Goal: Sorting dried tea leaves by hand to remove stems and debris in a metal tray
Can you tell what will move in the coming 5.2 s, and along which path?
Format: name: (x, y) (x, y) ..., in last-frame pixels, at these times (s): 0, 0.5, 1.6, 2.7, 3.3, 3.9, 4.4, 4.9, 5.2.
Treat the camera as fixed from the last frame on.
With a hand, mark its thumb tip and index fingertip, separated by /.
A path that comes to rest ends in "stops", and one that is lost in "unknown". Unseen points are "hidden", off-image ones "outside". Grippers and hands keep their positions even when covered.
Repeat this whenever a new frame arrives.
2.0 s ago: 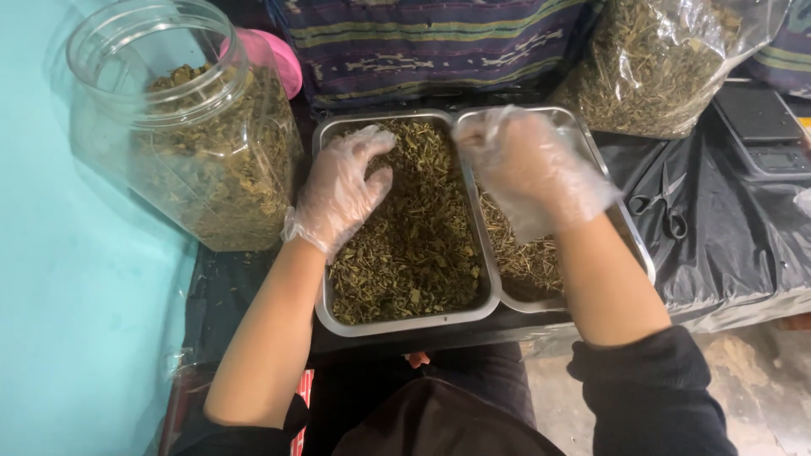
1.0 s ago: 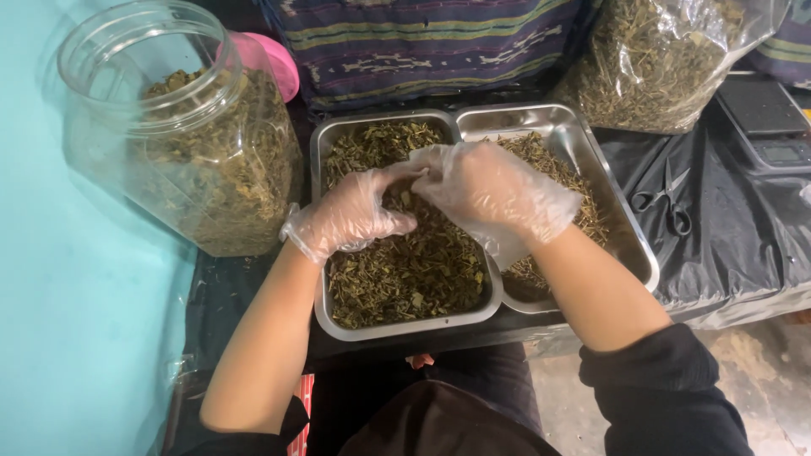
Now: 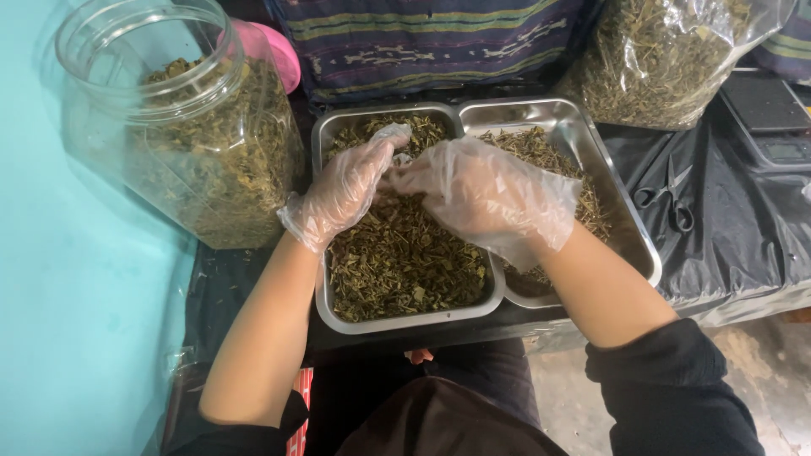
left hand: (390, 138)/(408, 135) (400, 142)/(410, 131) (407, 162)/(403, 155) (383, 147)/(393, 131) (384, 146)/(391, 133) (386, 151)/(391, 138) (386, 150)/(397, 142) (385, 158)/(398, 144) (386, 158)/(397, 146)
right hand: (422, 198)/(402, 194) (412, 227)/(401, 220) (466, 177)/(466, 183) (414, 194)/(407, 188) (415, 199)/(401, 199) (452, 194)/(442, 194) (418, 210)/(423, 203) (438, 197)/(418, 187) (447, 181)/(442, 185)

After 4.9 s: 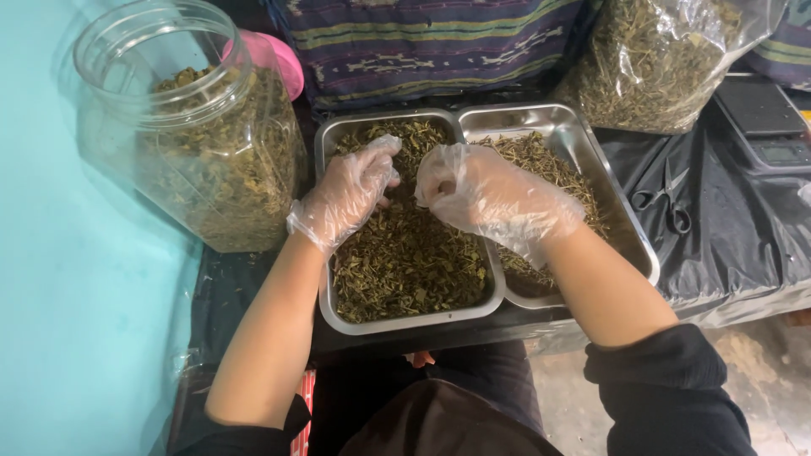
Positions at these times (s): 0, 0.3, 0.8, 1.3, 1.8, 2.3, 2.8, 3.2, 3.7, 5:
right hand: (436, 202)/(416, 193) (445, 186)/(439, 191) (419, 221)/(411, 217) (450, 171)/(438, 177) (463, 183)/(459, 183) (419, 181)/(419, 180) (440, 187)/(429, 181) (487, 191)/(502, 176) (449, 189)/(444, 185) (483, 171)/(470, 165)

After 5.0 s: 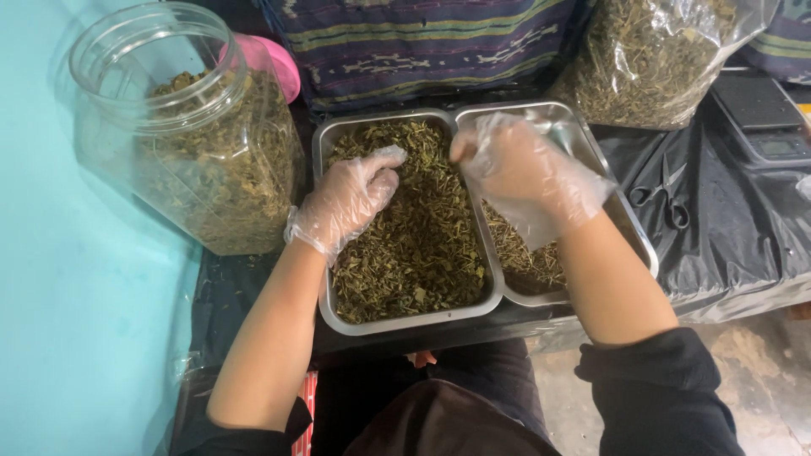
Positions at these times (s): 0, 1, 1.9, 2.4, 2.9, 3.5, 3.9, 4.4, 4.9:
handful of dried tea leaves: hidden hidden hidden hidden hidden (406, 199) (387, 181) (391, 182) (376, 202)
left hand: (390, 173)/(404, 157) (392, 174)/(406, 157) (392, 172)/(406, 157) (394, 171)/(405, 158) (424, 256)/(421, 159) (410, 224)/(417, 189) (402, 163)/(407, 160) (378, 140)/(410, 156) (374, 131)/(386, 156)
right hand: (481, 168)/(469, 162) (476, 161)/(463, 170) (435, 165)/(435, 167) (500, 169)/(493, 157) (423, 208)/(413, 191) (460, 196)/(446, 196) (442, 200)/(439, 195) (445, 182)/(440, 177) (400, 200)/(392, 200)

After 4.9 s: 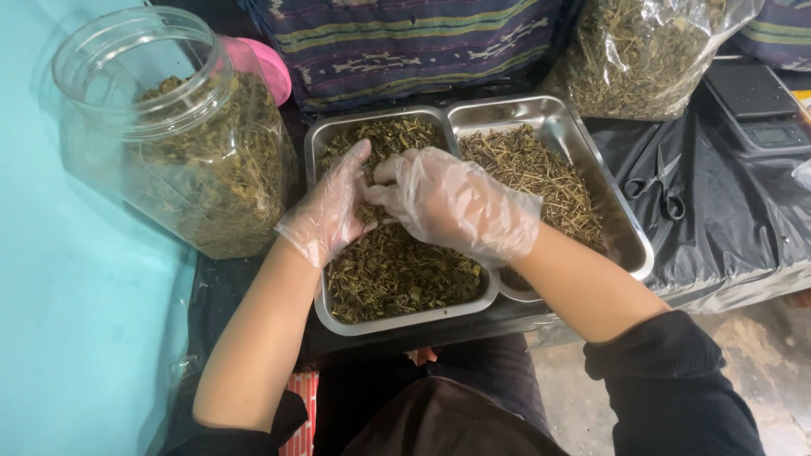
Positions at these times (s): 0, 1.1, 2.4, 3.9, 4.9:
handful of dried tea leaves: (369, 203) (388, 187) stops
left hand: (364, 132)/(378, 156) (378, 141)/(409, 161) (362, 146)/(393, 167) stops
right hand: (392, 200)/(384, 200) (432, 157)/(418, 154) (427, 167)/(408, 158) (431, 192)/(425, 191) (456, 174)/(467, 183)

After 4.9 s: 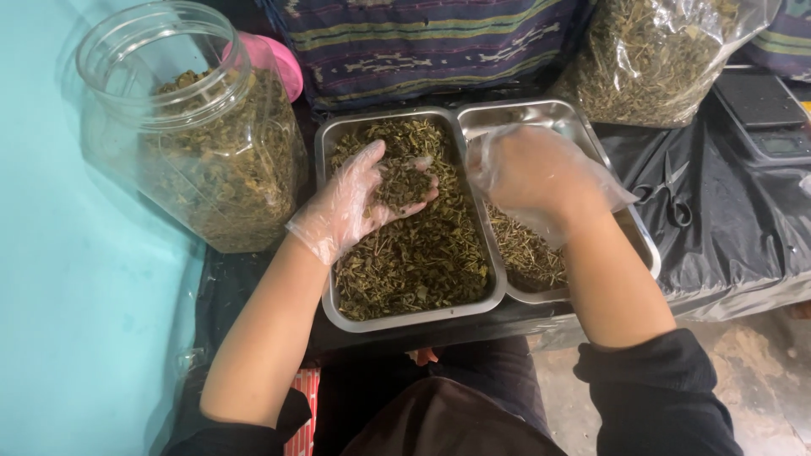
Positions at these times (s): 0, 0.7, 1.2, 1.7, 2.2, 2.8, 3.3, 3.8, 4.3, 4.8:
left hand: (370, 143)/(404, 167) (388, 135)/(416, 169) (379, 136)/(414, 170) (373, 144)/(402, 178) (384, 139)/(419, 176) (387, 136)/(424, 174) (382, 137)/(416, 172) (385, 135)/(396, 170) (391, 139)/(420, 172) (383, 144)/(398, 167)
right hand: (468, 175)/(478, 184) (433, 161)/(425, 166) (459, 164)/(454, 174) (422, 171)/(431, 177) (494, 161)/(508, 163) (412, 186)/(408, 185) (432, 170)/(424, 165) (429, 177)/(420, 171) (443, 170)/(432, 170) (437, 193)/(425, 188)

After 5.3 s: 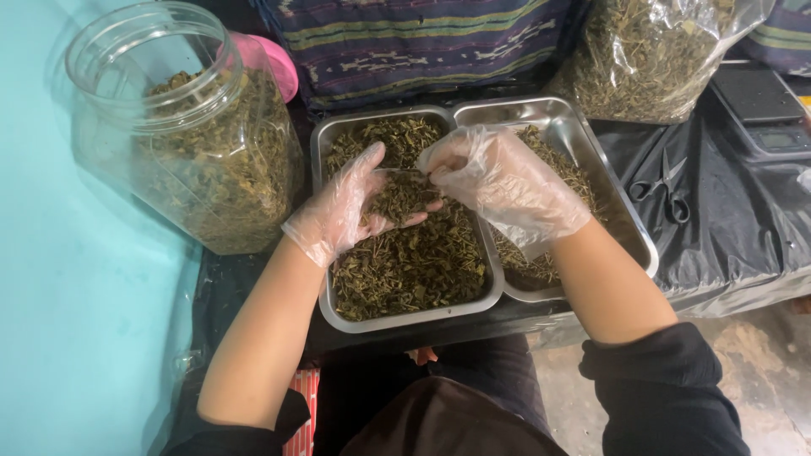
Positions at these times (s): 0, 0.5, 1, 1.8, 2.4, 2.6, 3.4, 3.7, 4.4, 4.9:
left hand: (387, 137)/(421, 170) (378, 141)/(409, 173) (393, 135)/(426, 170) (366, 147)/(387, 172) (389, 135)/(420, 169) (395, 137)/(424, 168) (383, 141)/(403, 171) (390, 139)/(421, 175) (392, 138)/(428, 175) (383, 140)/(422, 175)
right hand: (436, 170)/(431, 178) (437, 179)/(425, 183) (470, 187)/(459, 191) (418, 175)/(413, 169) (414, 175)/(407, 164) (428, 169)/(417, 165) (426, 174)/(406, 174) (441, 167)/(425, 162) (474, 172)/(469, 164) (402, 196)/(394, 187)

